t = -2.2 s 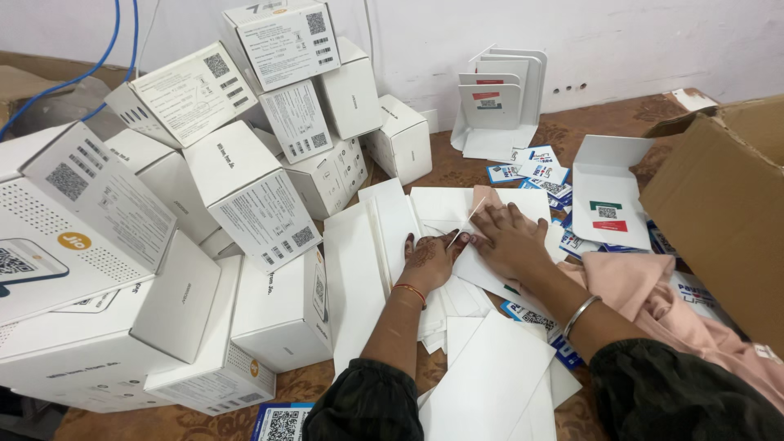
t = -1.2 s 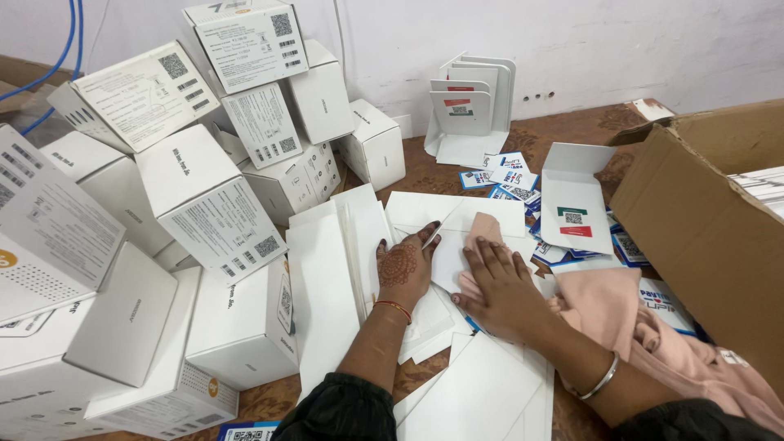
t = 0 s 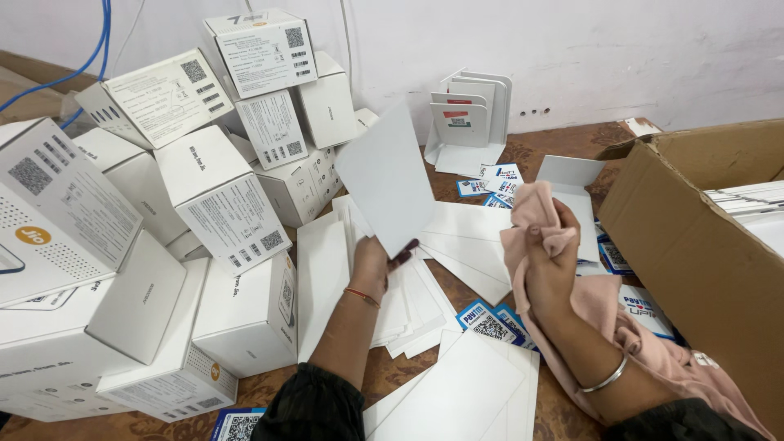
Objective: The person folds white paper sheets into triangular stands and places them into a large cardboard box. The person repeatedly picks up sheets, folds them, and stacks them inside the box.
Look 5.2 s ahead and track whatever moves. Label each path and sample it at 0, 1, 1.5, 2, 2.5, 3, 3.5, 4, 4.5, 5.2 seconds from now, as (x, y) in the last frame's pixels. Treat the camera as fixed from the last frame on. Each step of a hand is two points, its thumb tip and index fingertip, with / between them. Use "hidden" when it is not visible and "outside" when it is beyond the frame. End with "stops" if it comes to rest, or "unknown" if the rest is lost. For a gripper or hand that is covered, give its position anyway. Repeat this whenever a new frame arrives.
pink cloth: (588, 306) (591, 310) (643, 375) stops
white L-shaped QR stand: (386, 184) (387, 155) (471, 180) (742, 140) outside (756, 297) (746, 271) hidden hidden hidden
white L-shaped QR stand: (459, 130) (459, 130) (459, 130) (459, 130) (459, 130) (459, 130) (459, 130) (459, 130) (459, 130) (490, 173)
left hand: (384, 224)/(398, 226) (383, 221)/(394, 214) (407, 190)/(400, 173) (661, 156)/(702, 83) outside (753, 218)/(731, 216) (756, 204)/(772, 169) (493, 259)/(467, 230) (489, 257)/(463, 226) (480, 244)/(446, 215)
right hand: (533, 227)/(551, 202) (456, 293)/(462, 247) (533, 239)/(523, 170) outside outside outside/(772, 310) outside/(768, 307) (719, 190)/(730, 139) (454, 165)/(456, 107) (522, 187)/(514, 193)

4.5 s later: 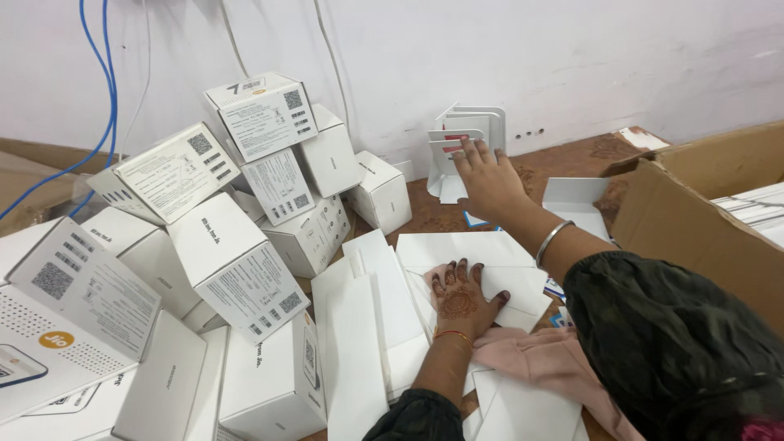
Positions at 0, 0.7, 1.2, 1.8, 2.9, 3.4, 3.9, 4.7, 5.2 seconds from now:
pink cloth: (545, 361) (545, 361) (545, 361) (545, 361) (638, 402) (627, 345) (611, 326) (631, 355) (640, 358)
white L-shaped QR stand: (453, 159) (495, 206) (478, 274) (458, 236) (498, 292) (494, 287) (473, 296) (489, 290) (471, 272)
left hand: (506, 292)/(476, 262) (496, 280)/(457, 253) (418, 256)/(403, 246) (388, 248)/(385, 243) (447, 270)/(448, 248) (446, 258)/(444, 264) (444, 260)/(443, 266) (450, 275)/(447, 272) (440, 257)/(422, 244)
right hand: (461, 204)/(457, 150) (531, 221)/(524, 227) (517, 292)/(509, 293) (578, 321)/(494, 292) (551, 291)/(550, 279) (465, 335)/(447, 308) (462, 288)/(453, 268) (471, 347)/(458, 311) (518, 315)/(504, 275)

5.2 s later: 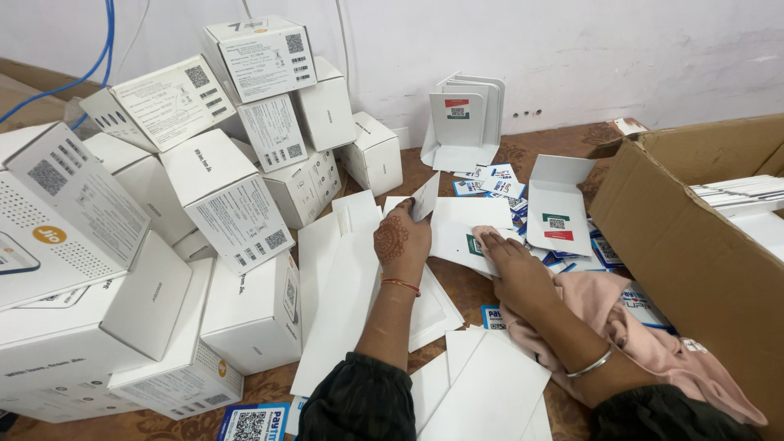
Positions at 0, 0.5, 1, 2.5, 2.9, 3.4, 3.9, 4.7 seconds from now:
pink cloth: (600, 312) (596, 310) (571, 309) (661, 363) stops
white L-shaped QR stand: (456, 233) (448, 221) (481, 204) (454, 181) (494, 187) (715, 231) outside outside
left hand: (426, 210)/(410, 198) (391, 199)/(401, 181) (471, 211)/(480, 196) (397, 162)/(424, 154) (379, 185)/(392, 185) (585, 245)/(552, 224) outside (753, 252)/(722, 219)
right hand: (495, 271)/(485, 233) (488, 256)/(495, 241) (534, 217)/(533, 189) (499, 230)/(544, 175) (543, 181)/(567, 160) (746, 248)/(639, 147) outside outside

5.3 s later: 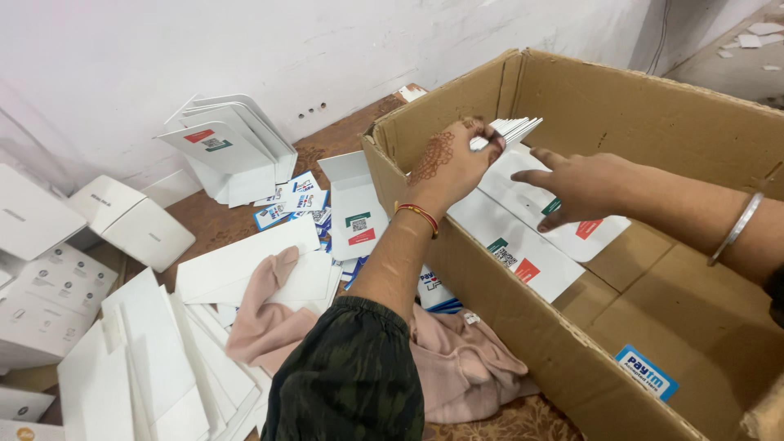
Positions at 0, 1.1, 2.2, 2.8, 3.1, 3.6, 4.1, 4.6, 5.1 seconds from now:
pink cloth: (447, 361) (373, 304) (404, 275) (401, 282) (392, 297) (406, 307) (409, 299) (400, 300) (392, 301)
white L-shaped QR stand: (355, 208) (355, 208) (341, 183) (252, 232) (157, 304) (136, 353) (199, 280) (190, 273) (223, 269)
left hand: (504, 143)/(497, 140) (221, 338)/(203, 314) (342, 236)/(325, 235) (206, 219)/(201, 216) (122, 227)/(127, 218) (143, 260)/(104, 244) (203, 271)/(220, 275) (201, 270)/(212, 277) (247, 308)/(184, 262)
right hand: (548, 233)/(518, 178) (218, 342)/(222, 285) (343, 214)/(378, 189) (334, 225)/(346, 197) (307, 241)/(308, 227) (243, 394)/(224, 327) (237, 368)/(250, 301) (240, 395)/(210, 354) (234, 276)/(260, 275)

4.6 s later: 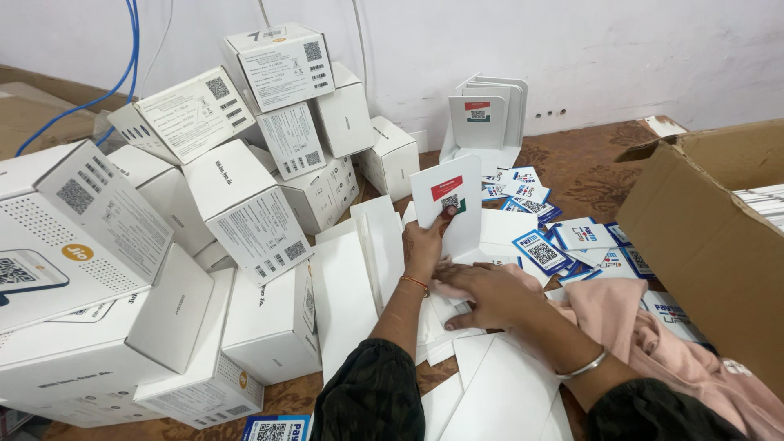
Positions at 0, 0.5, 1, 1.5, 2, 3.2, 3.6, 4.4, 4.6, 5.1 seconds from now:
pink cloth: (619, 321) (622, 316) (616, 314) (613, 325) (610, 311) (682, 375) stops
white L-shaped QR stand: (450, 211) (504, 215) (487, 225) (502, 240) (491, 238) outside outside outside stops
left hand: (447, 213)/(445, 223) (479, 258)/(458, 199) (461, 254)/(424, 207) (486, 261)/(438, 224) (487, 262)/(439, 223) (687, 156)/(700, 83) outside outside outside outside
right hand: (452, 324)/(436, 280) (495, 226)/(512, 235) (570, 196)/(557, 197) (472, 291)/(467, 286) (518, 238)/(527, 219) outside outside outside outside outside

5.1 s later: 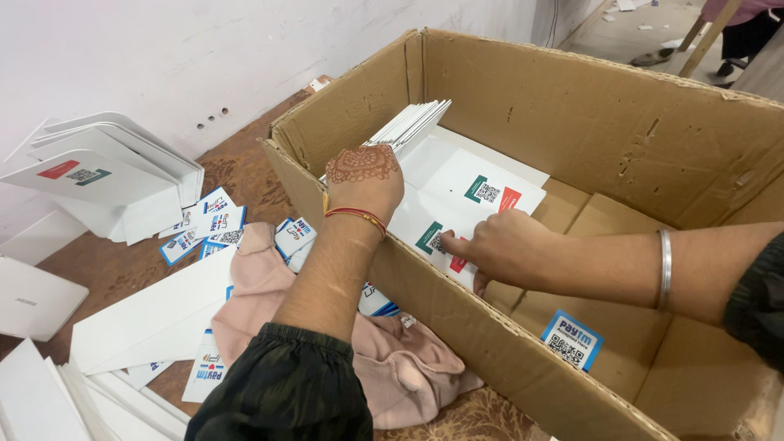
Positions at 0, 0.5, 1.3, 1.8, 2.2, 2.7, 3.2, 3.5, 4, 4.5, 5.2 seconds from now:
nested stack of white QR stands: (98, 181) (98, 181) (98, 181) (98, 181) (98, 181) (105, 168) (102, 336) (111, 335) (111, 335) (111, 335) (280, 311)
pair of white QR stands: hidden hidden outside outside outside outside outside outside outside outside (225, 214)
left hand: (384, 156)/(381, 163) (334, 181)/(325, 171) (101, 416)/(34, 412) (101, 417)/(35, 409) (117, 406)/(49, 398) (128, 396)/(62, 390) (125, 406)/(59, 396) (123, 405)/(60, 393) (117, 407)/(57, 394) (131, 413)/(101, 356) outside
right hand: (476, 291)/(454, 237) (426, 233)/(429, 193) (132, 396)/(135, 341) (144, 382)/(172, 312) (109, 240)/(69, 165) (126, 184)/(89, 123) (97, 377)/(98, 336) (113, 216)/(87, 160) (118, 171)/(29, 120) (152, 205)/(144, 187) (312, 239)/(327, 242)

